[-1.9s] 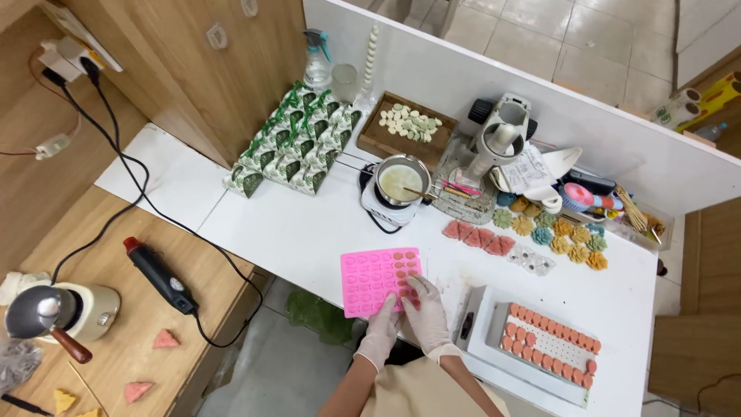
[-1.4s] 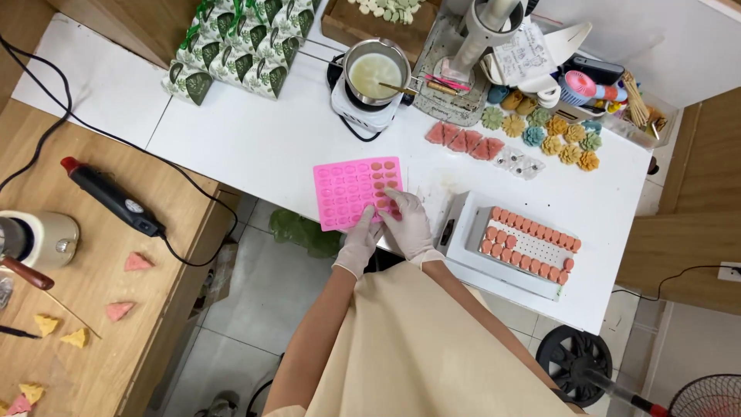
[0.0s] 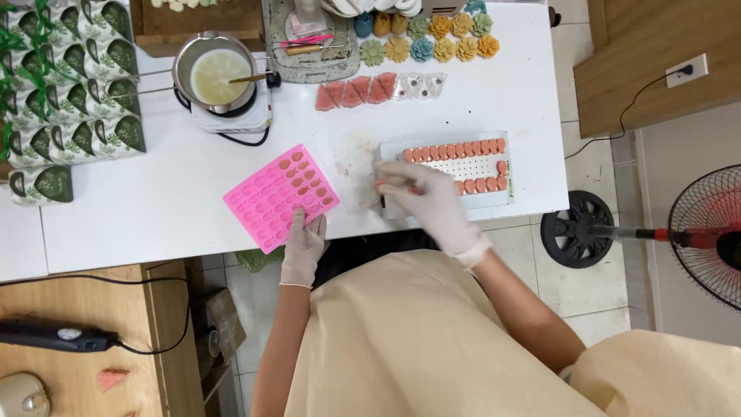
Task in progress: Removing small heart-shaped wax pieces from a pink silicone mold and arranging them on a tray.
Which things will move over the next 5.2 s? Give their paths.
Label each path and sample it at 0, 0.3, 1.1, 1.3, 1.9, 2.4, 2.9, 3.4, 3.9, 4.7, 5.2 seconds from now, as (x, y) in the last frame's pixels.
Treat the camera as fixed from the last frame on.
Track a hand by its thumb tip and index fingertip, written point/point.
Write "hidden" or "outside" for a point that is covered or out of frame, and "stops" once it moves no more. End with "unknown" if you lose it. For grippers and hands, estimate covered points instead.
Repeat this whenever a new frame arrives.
small coral wax piece: (381, 184) (456, 165) (449, 170) (448, 172) stops
small coral wax piece: (303, 191) (301, 190) (302, 190) (303, 190) (303, 190) (300, 194) (294, 197) (299, 187) (479, 171) (492, 162) (494, 163)
right hand: (383, 189)/(378, 167) (463, 164)/(460, 156) (454, 167)/(453, 159) (453, 170)/(451, 160) (348, 224)/(335, 204) (301, 207)/(286, 190) (298, 208)/(287, 189) (298, 196)/(294, 183) (483, 178)/(474, 168) (493, 169)/(497, 153) (520, 159)/(506, 157)

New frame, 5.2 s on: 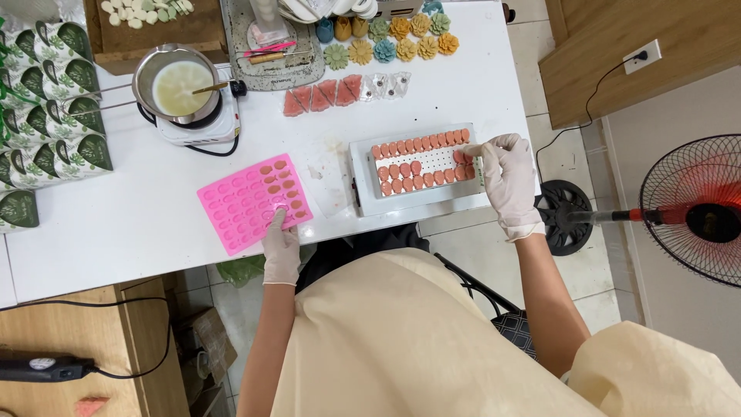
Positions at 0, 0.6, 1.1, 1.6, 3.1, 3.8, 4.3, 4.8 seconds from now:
small coral wax piece: (274, 189) (273, 188) (272, 190) (274, 191) (278, 204) (359, 190) (426, 160) (425, 163)
small coral wax piece: (270, 180) (270, 179) (269, 180) (270, 181) hidden (284, 190) stops
small coral wax piece: (266, 170) (266, 169) (265, 171) (267, 172) (281, 182) stops
left hand: (281, 211)/(271, 207) (280, 210)/(273, 205) (279, 212)/(271, 208) (283, 214)/(275, 211) (283, 209)/(287, 212) (279, 211)/(278, 213) stops
right hand: (481, 149)/(470, 149) (471, 149)/(455, 149) (470, 153)/(456, 152) (469, 162)/(457, 155) (280, 209)/(274, 194) (366, 199)/(360, 181) (429, 164)/(430, 153) (433, 165)/(432, 151)

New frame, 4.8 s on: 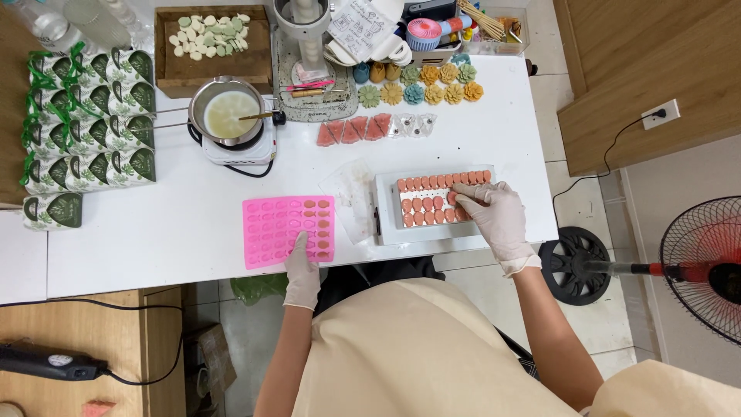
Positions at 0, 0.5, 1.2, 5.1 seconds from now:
left hand: (303, 234)/(302, 234) (303, 234)/(301, 231) (299, 231)/(295, 238) (274, 250)/(271, 251)
right hand: (459, 201)/(459, 187) (455, 203)/(454, 191) (359, 239)/(350, 225) (327, 220)/(325, 227)

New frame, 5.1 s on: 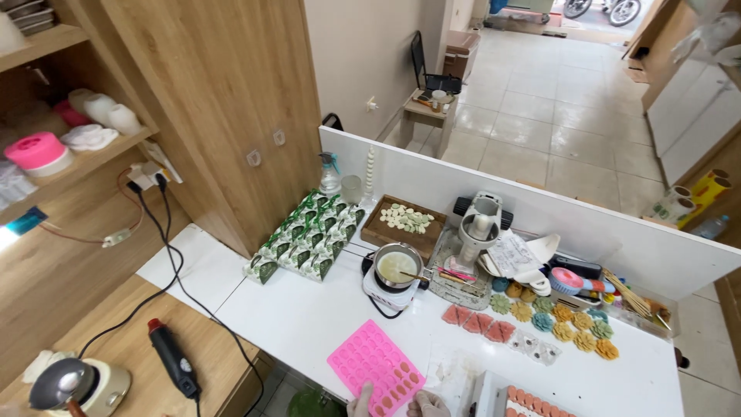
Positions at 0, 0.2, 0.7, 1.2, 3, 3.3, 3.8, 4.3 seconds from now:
pink silicone mold: (376, 370) (380, 367) (382, 358) (381, 360) (384, 364) stops
small coral wax piece: hidden hidden hidden hidden hidden hidden (411, 367) (411, 386)
left hand: (368, 384)/(362, 385) (372, 378)/(368, 381) (390, 373)/(391, 376) (393, 369)/(387, 363) (397, 383)/(395, 378) (394, 367)/(397, 362) (397, 372)/(402, 367) (394, 375)/(399, 370)
right hand: (418, 390)/(413, 397) (424, 387)/(421, 393) (420, 378)/(417, 386) (420, 386)/(418, 391) (425, 388)/(428, 384) (431, 375)/(431, 372) (432, 377)/(435, 373) (434, 372)/(445, 364)

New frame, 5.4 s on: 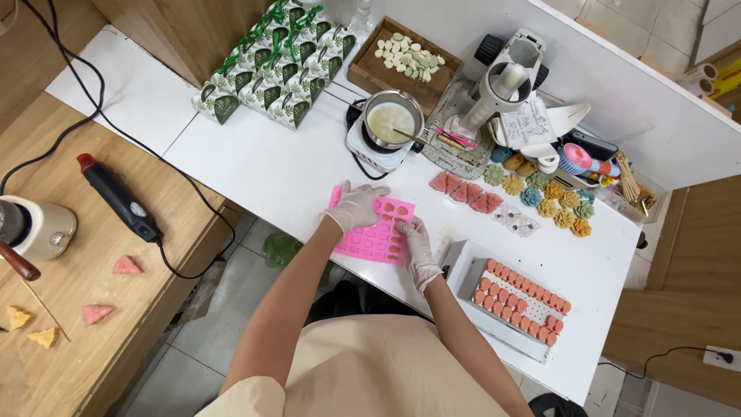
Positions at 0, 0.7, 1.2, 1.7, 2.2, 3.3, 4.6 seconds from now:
pink silicone mold: (370, 226) (362, 250) (365, 247) (365, 246) (365, 241) stops
small coral wax piece: hidden (364, 227) (365, 228) (360, 224) (372, 201) (550, 296) (543, 306)
left hand: (373, 216)/(386, 187) (357, 236)/(357, 231) (357, 234)/(359, 228) (355, 234)/(357, 227) (360, 219)/(358, 222) stops
right hand: (398, 223)/(401, 219) (367, 230)/(368, 214) (360, 231)/(364, 214) (361, 225)/(361, 215) (381, 206)/(380, 198) (567, 303)/(564, 293) (550, 317)/(552, 296)

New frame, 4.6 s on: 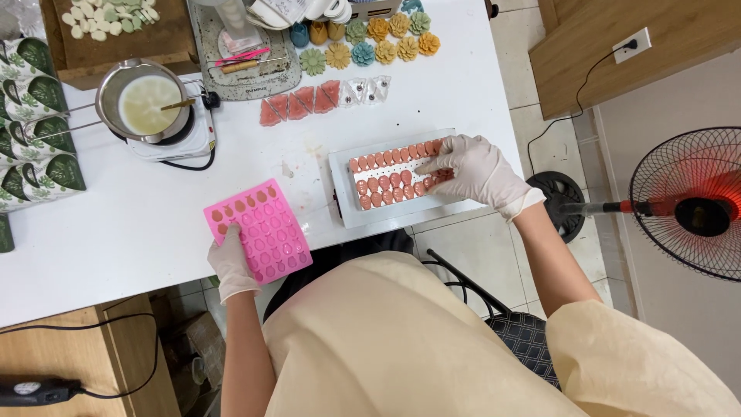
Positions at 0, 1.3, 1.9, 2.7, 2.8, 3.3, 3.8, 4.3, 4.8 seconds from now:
small coral wax piece: (222, 228) (223, 231) (232, 225) (231, 222) (230, 219) (359, 164) (418, 173) stops
right hand: (432, 189)/(422, 169) (243, 239)/(227, 220) (232, 239)/(220, 216) (234, 229)/(225, 218) (232, 224)/(224, 215) (364, 175)/(356, 158) (426, 175)/(417, 167) stops

